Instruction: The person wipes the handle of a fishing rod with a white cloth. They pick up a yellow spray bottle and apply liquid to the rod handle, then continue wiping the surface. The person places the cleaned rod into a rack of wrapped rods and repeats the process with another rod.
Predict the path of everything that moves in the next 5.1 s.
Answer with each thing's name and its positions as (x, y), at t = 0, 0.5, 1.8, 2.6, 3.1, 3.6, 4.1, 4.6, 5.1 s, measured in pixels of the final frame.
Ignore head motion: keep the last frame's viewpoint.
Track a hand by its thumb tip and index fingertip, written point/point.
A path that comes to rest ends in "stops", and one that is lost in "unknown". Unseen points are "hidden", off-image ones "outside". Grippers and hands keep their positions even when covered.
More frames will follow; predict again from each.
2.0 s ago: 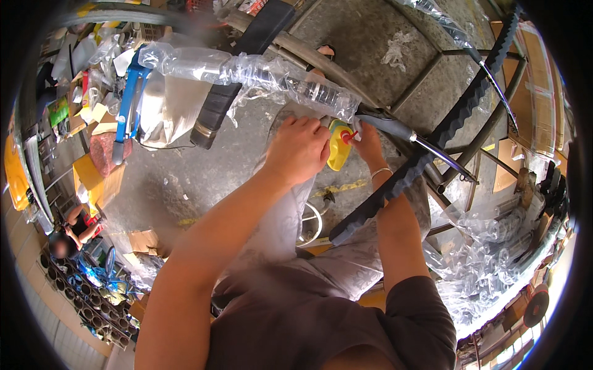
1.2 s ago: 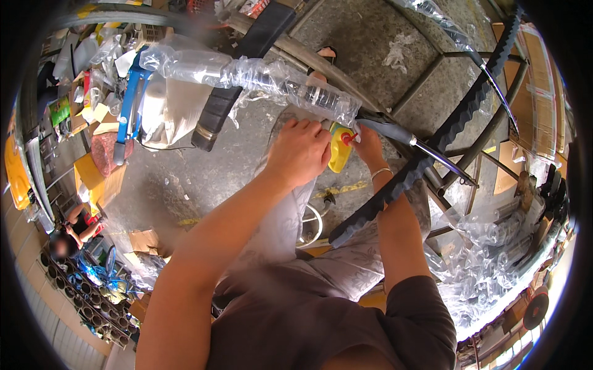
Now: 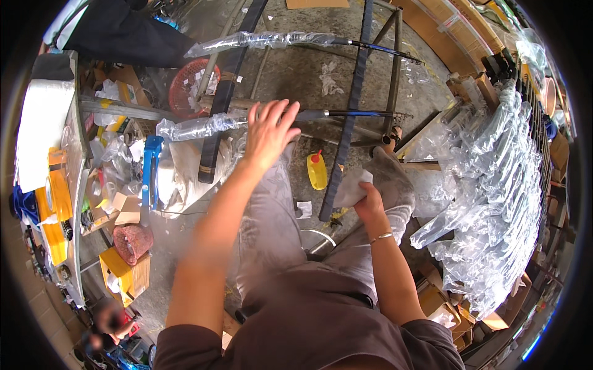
black and blue fishing rod with plastic-wrapped butt: (298, 116) (287, 115) (321, 209) (319, 246) (322, 259) (346, 208) (345, 234) (324, 247) (349, 234)
white cloth: (351, 187) (369, 185) (317, 241) (392, 222) (379, 207) (324, 253) (329, 244) (397, 218) (302, 274)
left hand: (297, 129)/(296, 105) (267, 123)/(262, 114) (294, 253)/(294, 245) (286, 271)/(303, 271) (288, 278)/(307, 279) (307, 257)/(291, 232) (289, 255)/(280, 244) (291, 258)/(279, 248) (300, 261)/(286, 242)
right hand: (362, 184)/(355, 177) (380, 184)/(375, 171) (331, 242)/(308, 238) (357, 232)/(384, 201) (384, 210)/(388, 204) (347, 253)/(342, 249) (347, 252)/(342, 246) (383, 235)/(408, 220) (330, 271)/(311, 276)

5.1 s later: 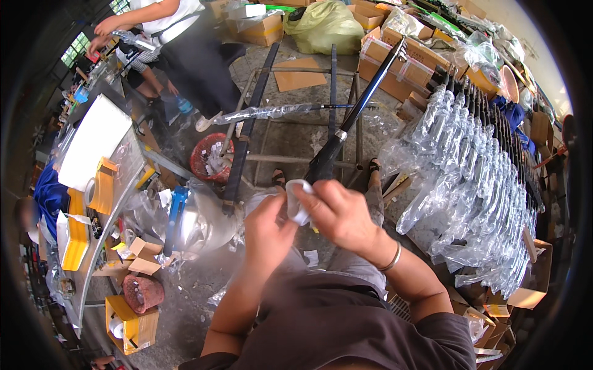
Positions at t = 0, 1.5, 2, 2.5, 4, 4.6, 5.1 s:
black and blue fishing rod with plastic-wrapped butt: (318, 169) (301, 176) (300, 181) (299, 182) (299, 181) (304, 181) (304, 180)
white cloth: (298, 201) (341, 178) (335, 189) (336, 164) (324, 156) (335, 154) (333, 158)
left hand: (299, 210)/(288, 193) (291, 214)/(303, 208) (292, 219)/(301, 213) (284, 218)/(302, 218) (290, 215)/(281, 193) (288, 216)/(280, 193) (295, 214)/(286, 192)
right hand: (317, 208)/(301, 188) (353, 163)/(348, 154) (333, 188)/(328, 181) (328, 167)/(328, 149) (328, 172)/(320, 149) (335, 172)/(331, 153) (335, 173)/(326, 154)

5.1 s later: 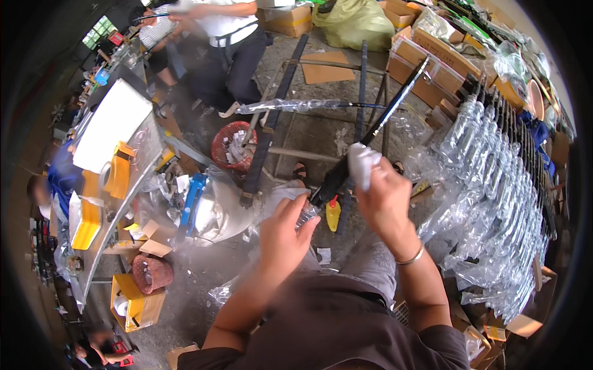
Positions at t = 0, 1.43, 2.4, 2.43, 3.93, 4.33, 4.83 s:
black and blue fishing rod with plastic-wrapped butt: (330, 183) (336, 195) (339, 187) (339, 185) (320, 178) (337, 201) (335, 203)
white cloth: (362, 164) (367, 175) (366, 219) (361, 224) (372, 187) (382, 158) (373, 161)
left hand: (316, 217)/(309, 194) (311, 216)/(331, 233) (326, 219)/(323, 216) (326, 217)/(322, 213) (307, 212)/(297, 195) (320, 239)/(323, 231) (316, 237)/(319, 234)
right hand: (362, 180)/(356, 159) (354, 200)/(348, 178) (353, 197)/(347, 203) (348, 201)/(342, 206) (364, 215)/(361, 183) (379, 171)/(369, 154) (371, 174)/(364, 160)

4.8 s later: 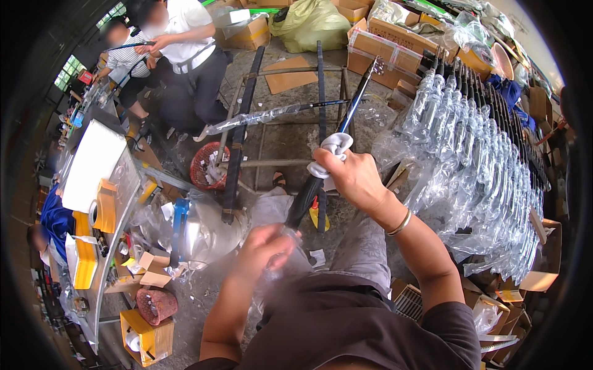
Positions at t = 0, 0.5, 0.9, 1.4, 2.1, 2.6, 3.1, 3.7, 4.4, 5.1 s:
black and blue fishing rod with plastic-wrapped butt: (302, 203) (304, 201) (303, 203) (303, 205) (295, 202) (282, 206) (287, 201) (291, 205) (304, 220) (303, 216)
white cloth: (330, 154) (332, 161) (332, 168) (331, 165) (326, 171) (341, 167) (342, 190) (315, 183) (322, 187) (342, 164)
left hand: (290, 238)/(294, 234) (294, 235)/(292, 229) (299, 241)/(301, 239) (297, 240)/(301, 240) (287, 232)/(276, 220) (270, 243)/(286, 243) (282, 239)/(284, 234) (284, 237)/(273, 228) (280, 252)/(299, 261) (290, 253)/(290, 248)
right hand: (331, 168)/(320, 156) (332, 169)/(321, 159) (338, 170)/(324, 160) (332, 169)/(320, 158) (335, 172)/(319, 160) (340, 175)/(330, 158) (358, 163)/(337, 169) (316, 164)/(304, 166) (334, 177)/(312, 172) (350, 141)/(332, 140)

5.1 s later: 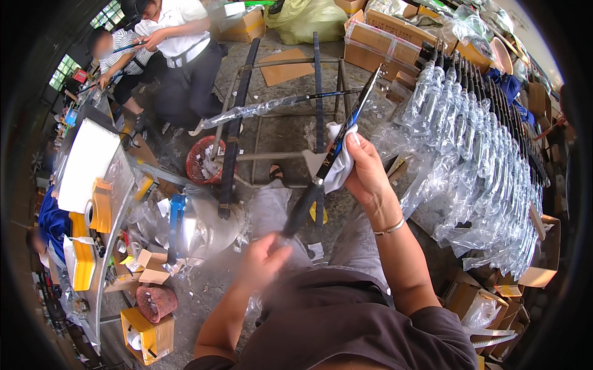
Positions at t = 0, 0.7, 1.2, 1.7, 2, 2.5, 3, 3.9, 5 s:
black and blue fishing rod with plastic-wrapped butt: (300, 211) (302, 209) (297, 202) (304, 186) (293, 171) (292, 171) (302, 174) stops
white cloth: (340, 157) (323, 177) (330, 175) (329, 169) (309, 183) (310, 173) (321, 172) (322, 182) (324, 177)
left hand: (288, 249)/(287, 244) (288, 245)/(298, 246) (287, 238)/(278, 221) (289, 236)/(285, 225) (278, 225)/(287, 219) (281, 223)/(289, 216) (288, 227)/(293, 221) (283, 223)/(275, 214) (285, 230)/(277, 219)
right hand: (349, 134)/(330, 133) (330, 160)/(311, 155) (331, 148)/(316, 151) (324, 150)/(313, 156) (307, 161)/(293, 160) (306, 156)/(295, 153) (321, 151)/(309, 149) (315, 160)/(314, 163) (324, 195)/(314, 175)

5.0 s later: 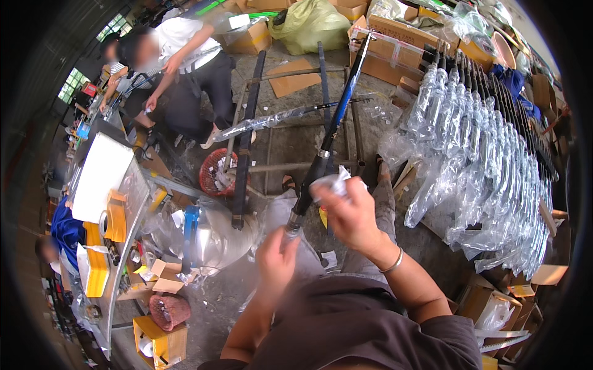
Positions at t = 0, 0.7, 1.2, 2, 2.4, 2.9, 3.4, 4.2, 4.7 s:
black and blue fishing rod with plastic-wrapped butt: (309, 187) (303, 192) (311, 195) (299, 196) (306, 196) (295, 188) (282, 177) (282, 172) (283, 160)
white cloth: (331, 186) (329, 180) (320, 204) (324, 206) (323, 201) (319, 202) (310, 213) (292, 193) (295, 215)
left hand: (296, 238)/(287, 228) (297, 243)/(293, 238) (295, 246)/(300, 241) (281, 240)/(301, 243) (293, 241)/(298, 243) (284, 237)/(297, 236) (282, 227)/(282, 224) (282, 221)/(279, 219) (288, 212)/(285, 205)
right hand: (332, 203)/(321, 184) (337, 195)/(319, 179) (321, 215)/(305, 204) (331, 176)/(316, 184) (318, 172)/(311, 180) (324, 168)/(310, 179) (304, 204)/(303, 205) (298, 209)/(284, 198) (285, 178)/(279, 180)

